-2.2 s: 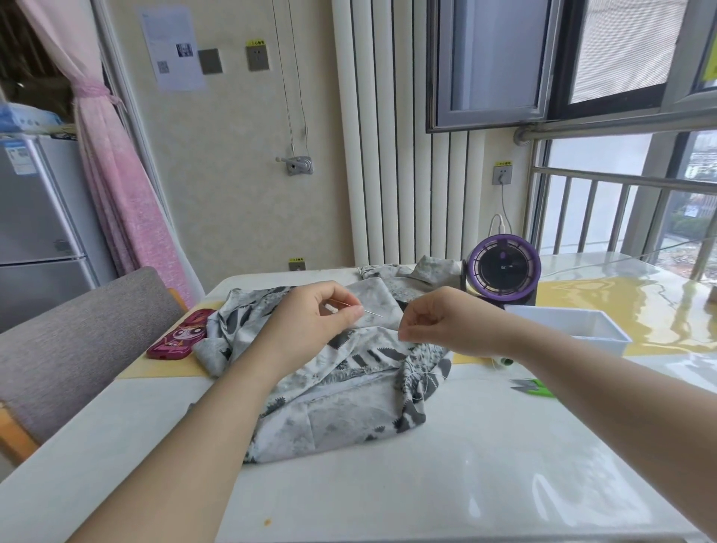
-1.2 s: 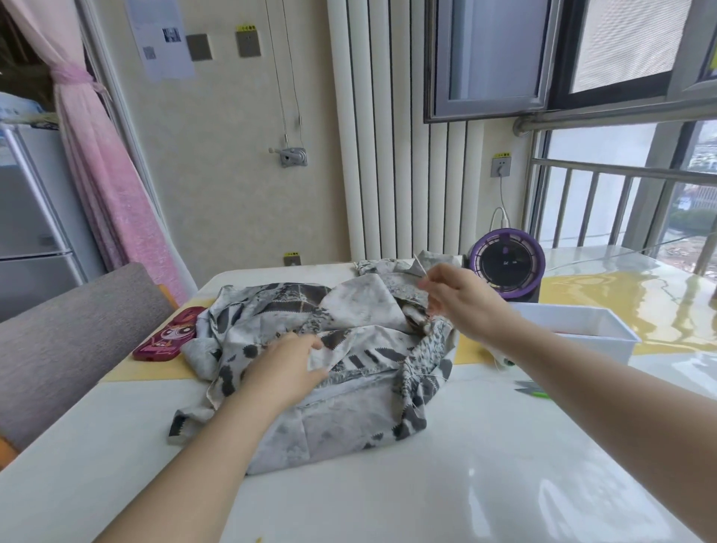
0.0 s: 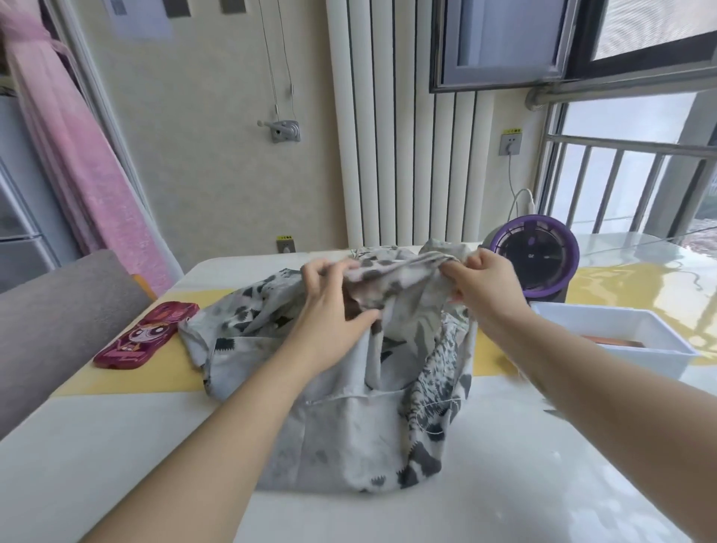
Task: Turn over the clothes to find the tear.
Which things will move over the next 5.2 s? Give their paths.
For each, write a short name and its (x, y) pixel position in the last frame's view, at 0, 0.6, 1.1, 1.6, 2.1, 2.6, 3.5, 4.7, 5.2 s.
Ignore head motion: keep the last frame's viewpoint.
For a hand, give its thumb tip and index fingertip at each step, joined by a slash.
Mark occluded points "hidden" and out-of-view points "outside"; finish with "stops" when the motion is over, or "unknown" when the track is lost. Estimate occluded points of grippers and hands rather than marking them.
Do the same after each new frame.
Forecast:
grey patterned garment: (350, 364) (346, 372) (339, 336) (336, 351) (326, 295) (319, 405) (317, 354) (317, 420) (334, 417)
sewing needle with white thread: hidden (379, 295) (422, 286) hidden hidden hidden hidden (333, 190) (346, 182)
left hand: (377, 308)/(364, 265) (371, 300)/(385, 296) (390, 365)/(400, 364) (397, 393)/(383, 391) (182, 213)/(194, 216) (215, 406)/(229, 383) (219, 140)/(252, 111) (276, 321)/(282, 311) (336, 267)/(320, 313)
right hand: (443, 264)/(473, 270) (391, 327)/(400, 302) (430, 279)/(437, 261) (431, 342)/(422, 333) (394, 222)/(439, 204) (411, 305)/(454, 300) (308, 218)/(357, 216) (309, 269)/(361, 246) (323, 266)/(373, 243)

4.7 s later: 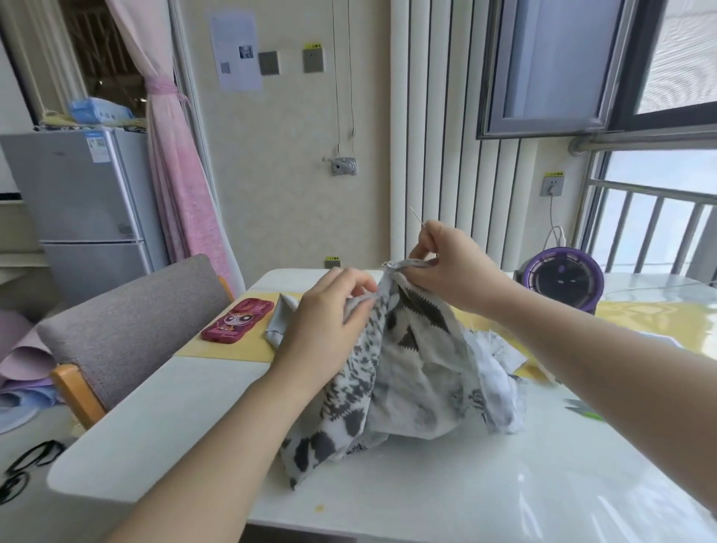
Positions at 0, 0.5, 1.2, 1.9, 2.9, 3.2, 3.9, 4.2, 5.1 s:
grey patterned garment: (394, 364) (408, 360) (412, 365) (392, 281) (412, 312) (381, 297) (372, 382) (379, 382) (380, 418)
sewing needle with white thread: (417, 216) (427, 212) (444, 217) hidden (450, 200) (451, 189) (445, 286) (438, 286) hidden
left hand: (374, 295)/(379, 289) (417, 263)/(403, 292) (422, 316)/(402, 341) (317, 153)/(311, 163) (388, 274)/(345, 280) (267, 241)/(287, 232) (387, 314)/(387, 294) (408, 320)/(408, 323) (431, 323)/(431, 319)
right hand: (394, 266)/(433, 252) (405, 264)/(442, 250) (415, 268)/(453, 249) (451, 162)/(463, 154) (472, 215)/(472, 209) (480, 196)/(476, 194) (434, 330)/(459, 312) (419, 323)/(448, 315) (444, 329)/(483, 323)

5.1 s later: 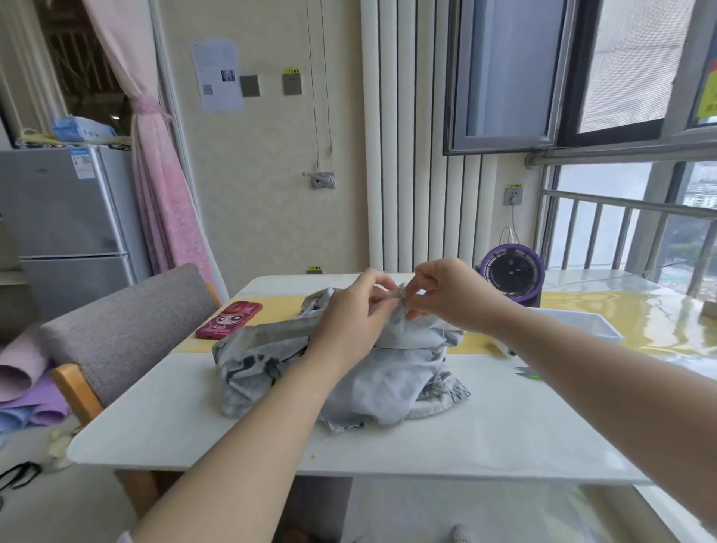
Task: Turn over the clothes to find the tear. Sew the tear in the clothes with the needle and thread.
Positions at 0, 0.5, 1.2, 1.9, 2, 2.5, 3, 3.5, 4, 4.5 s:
grey patterned garment: (361, 369) (364, 379) (370, 382) (362, 357) (362, 351) (371, 341) (361, 354) (361, 354) (360, 359) (367, 355)
sewing needle with white thread: hidden hidden hidden hidden hidden (409, 253) (372, 282) (383, 295) stops
left hand: (398, 295)/(397, 290) (398, 324)/(384, 321) (412, 319)/(387, 339) (379, 297)/(383, 300) (387, 289)/(387, 293) (392, 278)/(395, 283) (381, 293)/(387, 302) (375, 294)/(383, 298) stops
right hand: (409, 301)/(435, 290) (417, 321)/(431, 322) (425, 313)/(450, 304) (400, 288)/(417, 290) (398, 283)/(413, 286) (393, 275)/(414, 270) (383, 285)/(382, 302) (391, 296)/(383, 306) (399, 299)/(388, 310) (397, 298)/(392, 310)

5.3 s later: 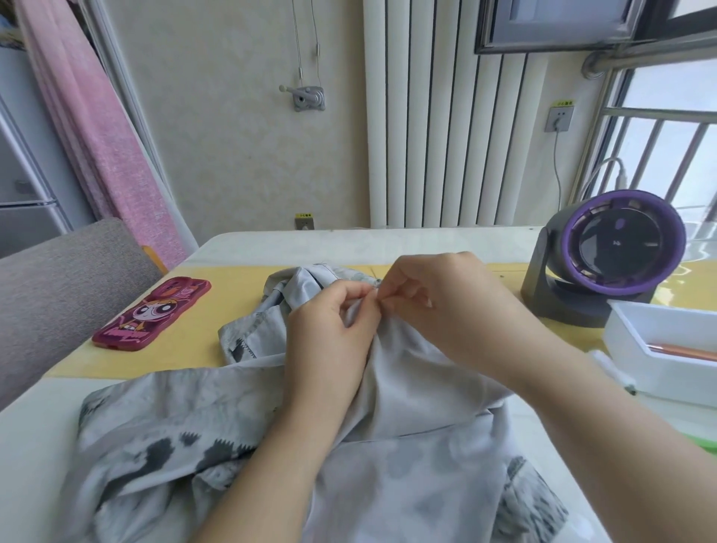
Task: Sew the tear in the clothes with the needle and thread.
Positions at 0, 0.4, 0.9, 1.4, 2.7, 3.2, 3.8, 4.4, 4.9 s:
grey patterned garment: (358, 420) (362, 421) (360, 425) (363, 488) outside outside (351, 538) outside outside
sewing needle with white thread: (375, 280) (419, 263) (480, 197) (425, 256) (530, 230) (450, 387) (459, 347) (457, 337) (441, 378)
left hand: (378, 291)/(385, 290) (402, 292)/(413, 294) (410, 301)/(421, 307) (438, 366)/(453, 377) (436, 422)/(443, 444) (437, 409)/(450, 433) (436, 405)/(443, 420) (432, 399)/(445, 420) (432, 401)/(450, 427)
right hand: (384, 296)/(369, 297) (396, 272)/(437, 309) (457, 203)/(452, 214) (439, 254)/(449, 271) (545, 217)/(552, 215) (453, 407)/(449, 399) (456, 343)/(469, 337) (463, 340)/(471, 330) (453, 387)/(451, 382)

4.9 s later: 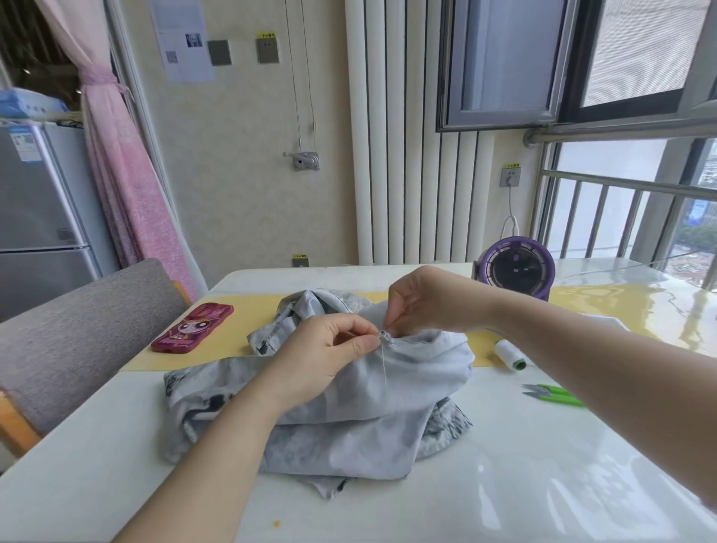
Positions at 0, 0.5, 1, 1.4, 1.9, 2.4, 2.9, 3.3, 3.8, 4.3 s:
sewing needle with white thread: (387, 329) (400, 279) (388, 332) (398, 280) (401, 278) (381, 324) (391, 316) (396, 310) stops
left hand: (380, 336)/(386, 342) (377, 337)/(382, 339) (373, 338)/(378, 342) (375, 338)/(380, 341) (374, 334)/(381, 338) (374, 325)/(381, 325) (376, 332)/(360, 338) (381, 327)/(356, 335) (393, 324)/(369, 331) (370, 306)/(358, 314)
right hand: (393, 334)/(391, 330) (402, 290)/(406, 287) (391, 333)/(394, 327) (397, 301)/(403, 297) (400, 284)/(404, 282) (385, 331)/(387, 328) (395, 321)/(397, 317) (399, 316)/(401, 312) stops

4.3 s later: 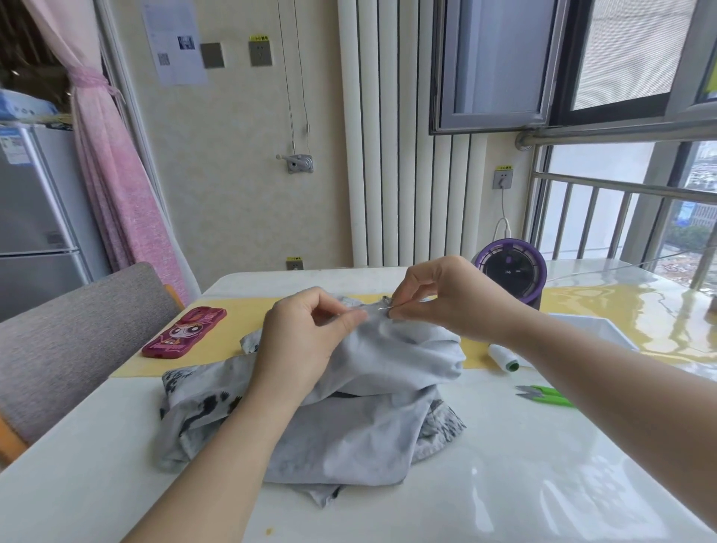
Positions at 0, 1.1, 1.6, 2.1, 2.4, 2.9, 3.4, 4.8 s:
sewing needle with white thread: (388, 308) (404, 344) (398, 331) (399, 331) (396, 328) (394, 323) (393, 325) (391, 296)
left hand: (363, 309)/(350, 317) (389, 343)/(395, 347) (387, 340)/(392, 344) (386, 336)/(391, 342) (385, 334)/(392, 340) (384, 330)/(390, 336) (382, 332)/(390, 337) (374, 297)/(377, 317)
right hand: (392, 314)/(394, 312) (404, 360)/(412, 355) (406, 330)/(391, 333) (404, 327)/(393, 329) (399, 324)/(388, 329) (399, 317)/(388, 322) (396, 322)/(387, 327) (375, 316)/(380, 319)

